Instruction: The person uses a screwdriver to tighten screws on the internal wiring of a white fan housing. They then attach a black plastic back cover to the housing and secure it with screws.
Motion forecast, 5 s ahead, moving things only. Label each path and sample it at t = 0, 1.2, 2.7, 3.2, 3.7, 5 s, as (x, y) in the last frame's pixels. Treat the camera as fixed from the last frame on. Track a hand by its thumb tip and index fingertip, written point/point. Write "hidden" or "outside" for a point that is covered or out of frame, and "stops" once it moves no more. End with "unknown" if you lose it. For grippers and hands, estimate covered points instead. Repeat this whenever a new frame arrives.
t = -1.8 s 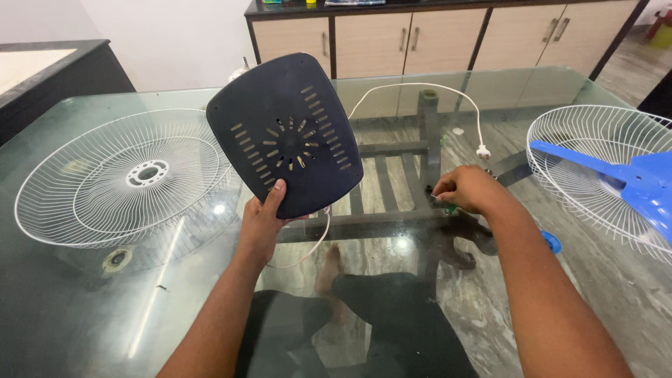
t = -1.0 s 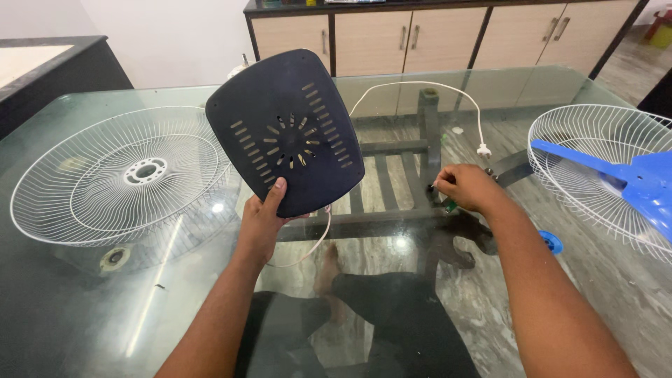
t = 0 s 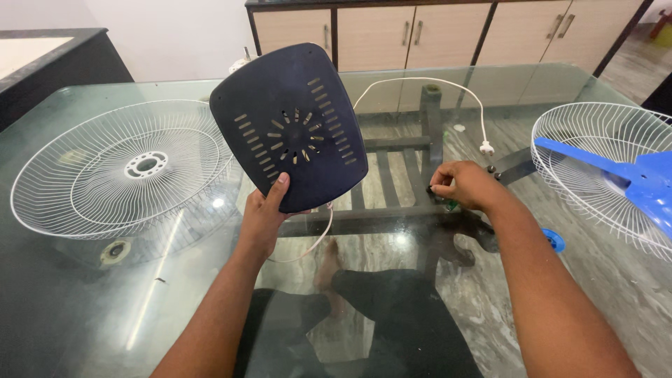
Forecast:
small black rubber foot with screw: (430, 189) (430, 191) (435, 183) (425, 177) (423, 175) (375, 177)
right hand: (436, 190)/(436, 188) (434, 196)/(431, 189) (436, 181)/(436, 177) (431, 172)/(425, 172) (430, 174)/(425, 168) (379, 180)/(374, 176)

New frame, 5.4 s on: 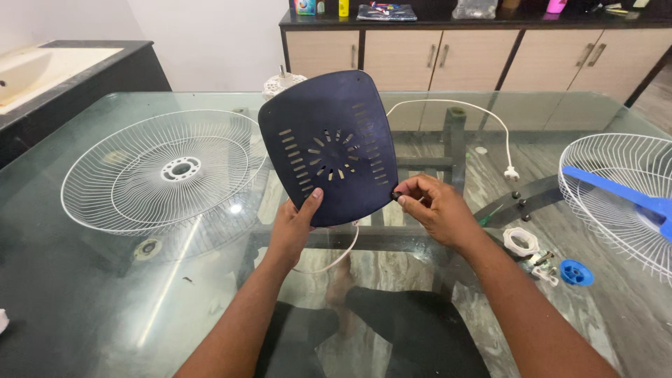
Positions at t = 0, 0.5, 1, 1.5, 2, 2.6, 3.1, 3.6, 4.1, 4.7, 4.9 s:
fan housing with black vented cover: (329, 149) (328, 151) (337, 154) (336, 152) (332, 150) (331, 150) (311, 141) stops
green screwdriver: (484, 219) (484, 219) (484, 219) (484, 219) (484, 219) (484, 219) (476, 227) (436, 188) (430, 183) (422, 185) (422, 186)
small black rubber foot with screw: (395, 195) (393, 196) (398, 202) (396, 202) (395, 196) (396, 195) (381, 175) (381, 172) (382, 175) stops
left hand: (317, 191)/(326, 194) (317, 194)/(326, 192) (326, 197)/(333, 201) (326, 197)/(332, 204) (322, 194)/(329, 199) (321, 194)/(327, 196) (304, 183)/(320, 186) stops
right hand: (400, 199)/(397, 196) (399, 199)/(396, 184) (400, 200)/(397, 186) (400, 199)/(393, 187) (401, 199)/(395, 182) (392, 202)/(394, 189) (463, 211)/(483, 209) (447, 186)/(446, 178) (426, 188)/(441, 180) (413, 191)/(430, 180) (413, 193)/(430, 180)

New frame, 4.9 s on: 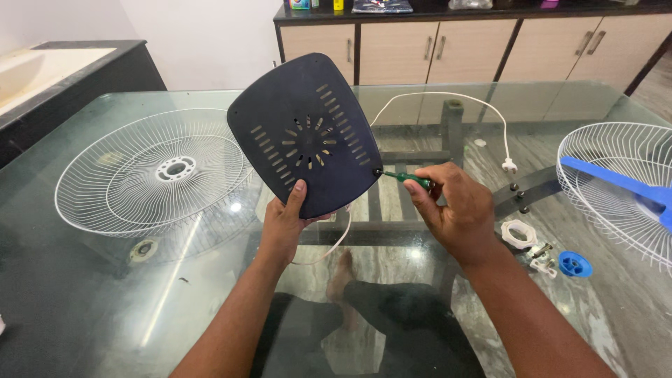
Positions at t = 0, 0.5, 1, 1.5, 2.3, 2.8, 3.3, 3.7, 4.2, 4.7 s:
fan housing with black vented cover: (304, 136) (307, 137) (312, 139) (313, 139) (311, 140) (310, 142) (310, 141) (318, 144) (314, 144) (312, 143)
green screwdriver: (411, 178) (406, 179) (400, 184) (407, 178) (405, 180) (408, 181) (407, 179) (399, 184) (403, 190) (396, 192)
small black rubber foot with screw: (377, 172) (380, 171) (382, 177) (382, 176) (380, 175) (378, 177) (378, 177) (379, 183) (374, 182) (370, 187)
right hand: (404, 187)/(421, 173) (400, 186)/(411, 172) (389, 198)/(397, 173) (401, 185)/(413, 175) (403, 183)/(408, 178) (402, 186)/(413, 177) (401, 188)/(410, 177) (394, 190)/(403, 175) (394, 190)/(413, 193) (391, 197)/(398, 188)

